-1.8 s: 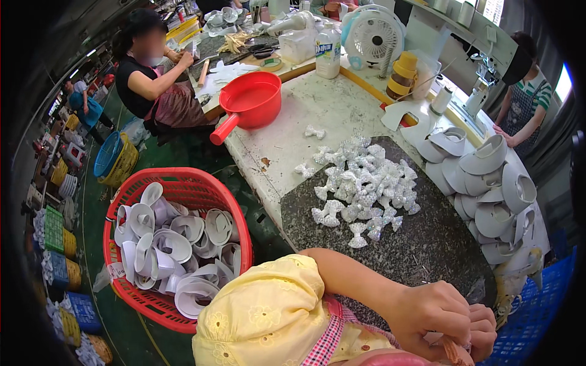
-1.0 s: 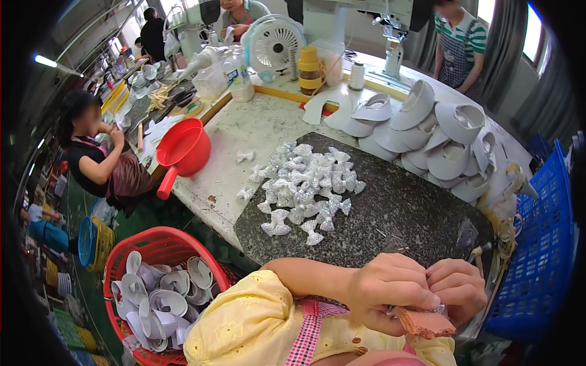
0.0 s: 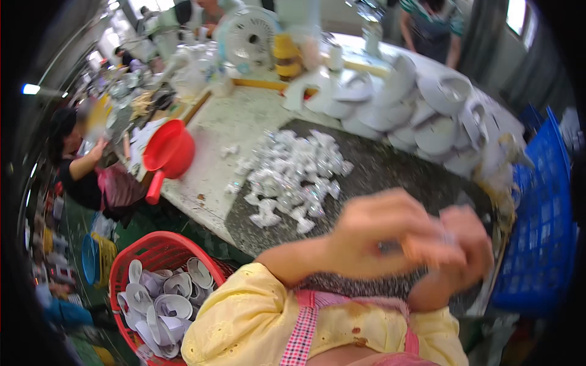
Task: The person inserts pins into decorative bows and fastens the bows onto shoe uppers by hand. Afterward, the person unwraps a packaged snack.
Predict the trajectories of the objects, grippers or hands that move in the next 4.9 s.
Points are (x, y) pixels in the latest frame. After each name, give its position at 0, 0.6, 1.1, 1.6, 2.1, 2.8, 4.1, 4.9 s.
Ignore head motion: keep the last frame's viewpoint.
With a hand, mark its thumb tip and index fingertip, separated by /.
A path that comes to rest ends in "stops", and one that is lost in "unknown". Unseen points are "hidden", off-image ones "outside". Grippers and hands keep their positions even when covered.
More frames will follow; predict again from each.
orange wafer snack in clear wrapper: (427, 250) (413, 298) (405, 320) (402, 289) (407, 287) (412, 283) (419, 276) (421, 276)
left hand: (424, 260)/(431, 228) (430, 280)/(432, 257) (408, 303)/(411, 286) (404, 284)/(417, 261) (404, 279)/(420, 258) (400, 265)/(424, 255) (412, 278)/(427, 256) (414, 280)/(429, 259)
right hand: (433, 243)/(445, 239) (431, 270)/(438, 262) (421, 307)/(427, 300) (408, 289)/(428, 267) (409, 279)/(433, 264) (413, 276)/(437, 259) (418, 272)/(443, 256) (423, 273)/(440, 256)

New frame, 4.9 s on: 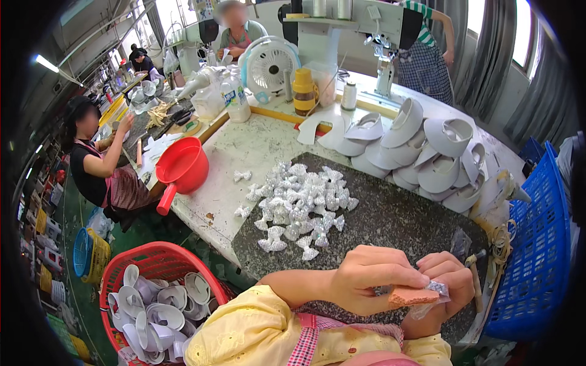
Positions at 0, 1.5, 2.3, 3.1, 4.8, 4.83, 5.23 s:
right hand: (418, 293)/(433, 280) (415, 293)/(431, 277) (418, 291)/(434, 280) (429, 280)/(435, 268) (415, 281)/(422, 269) (416, 283)/(423, 270) (421, 290)/(423, 278)

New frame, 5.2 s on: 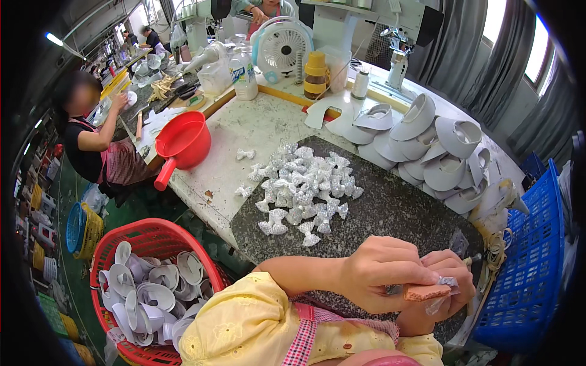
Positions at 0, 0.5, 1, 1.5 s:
orange wafer snack in clear wrapper: (428, 292) (428, 297) (428, 254) (417, 240)
left hand: (418, 292)/(436, 276) (422, 294)/(436, 279) (418, 259)/(429, 241) (405, 241)/(415, 229)
right hand: (433, 286)/(432, 274) (433, 292)/(434, 273) (431, 261)/(444, 231) (420, 266)/(438, 222)

